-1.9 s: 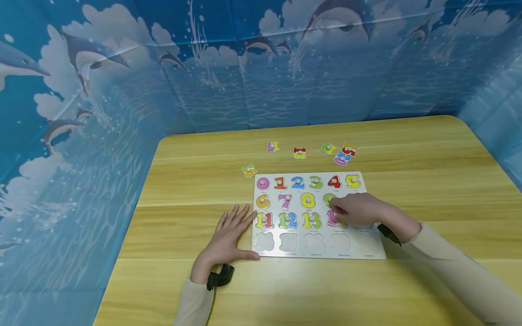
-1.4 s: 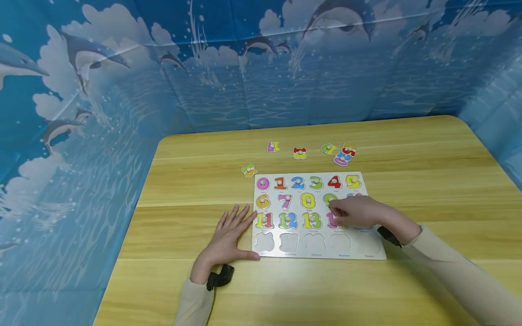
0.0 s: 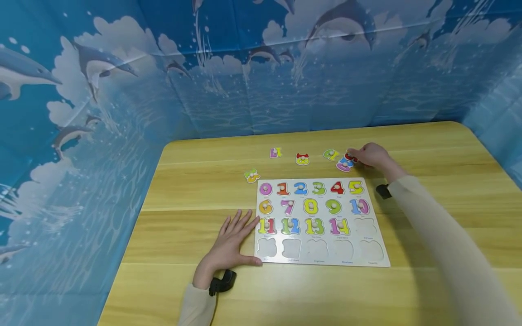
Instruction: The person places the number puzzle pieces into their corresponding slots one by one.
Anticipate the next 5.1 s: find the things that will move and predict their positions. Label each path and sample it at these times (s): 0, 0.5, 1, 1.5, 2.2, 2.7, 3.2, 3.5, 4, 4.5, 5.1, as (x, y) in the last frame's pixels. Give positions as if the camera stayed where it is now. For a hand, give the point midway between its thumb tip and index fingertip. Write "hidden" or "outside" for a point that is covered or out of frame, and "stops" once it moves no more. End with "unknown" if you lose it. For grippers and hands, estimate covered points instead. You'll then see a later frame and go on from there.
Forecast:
orange and red number 15 puzzle piece: (352, 157) (351, 157) (357, 163) (368, 217) (365, 225) stops
right hand: (362, 158) (362, 159) (367, 166) (378, 219) (376, 227) (373, 228) (374, 227) (374, 227) (374, 226) (308, 189) (261, 175)

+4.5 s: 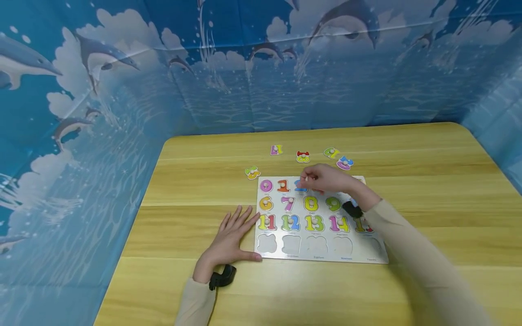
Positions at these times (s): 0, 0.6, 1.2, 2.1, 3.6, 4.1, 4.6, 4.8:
green and orange number 16 puzzle piece: (253, 172) (251, 173) (251, 175) (277, 230) (266, 243) stops
right hand: (309, 187) (262, 173) (260, 175) (284, 230) (275, 245) (275, 246) (271, 209) (276, 171)

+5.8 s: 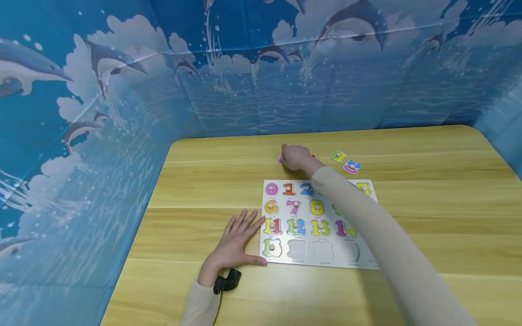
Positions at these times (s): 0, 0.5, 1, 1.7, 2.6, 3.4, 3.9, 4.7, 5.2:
yellow and pink number 17 puzzle piece: (282, 159) (291, 170) (299, 218) (297, 248) stops
red and yellow number 18 puzzle piece: (314, 157) (314, 157) (314, 157) (314, 157) (314, 157) (314, 157) (314, 157) (307, 160) (313, 174)
right hand: (290, 155) (300, 169) (310, 214) (309, 249) (307, 251) (307, 240) (318, 166) (318, 161) (323, 177)

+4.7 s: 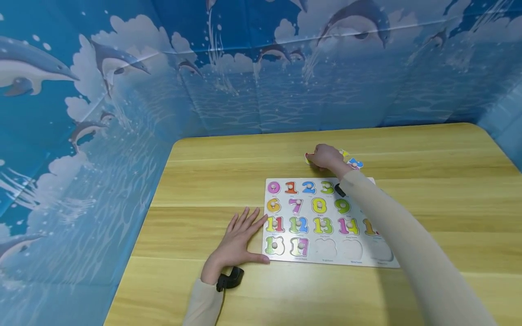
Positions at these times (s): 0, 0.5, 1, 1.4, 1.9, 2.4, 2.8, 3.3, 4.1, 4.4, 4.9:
red and yellow number 18 puzzle piece: (309, 158) (315, 172) (323, 232) (329, 247) stops
right hand: (320, 160) (325, 175) (333, 230) (338, 247) (335, 251) (336, 250) (337, 251) (341, 218) (351, 151) (348, 155) (348, 155)

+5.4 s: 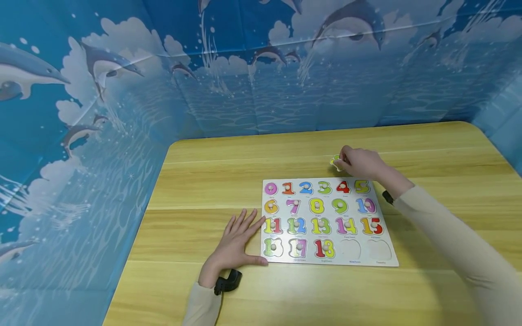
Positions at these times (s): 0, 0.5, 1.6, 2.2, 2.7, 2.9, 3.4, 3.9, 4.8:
yellow and green number 19 puzzle piece: (337, 162) (351, 220) (350, 249) stops
blue and pink number 20 puzzle piece: (350, 166) (350, 166) (350, 166) (350, 166) (348, 167) (349, 166) (358, 188) (378, 237) (379, 250)
right hand: (348, 164) (361, 222) (358, 252) (363, 174) (360, 167) (361, 167) (369, 187) (388, 235) (389, 249)

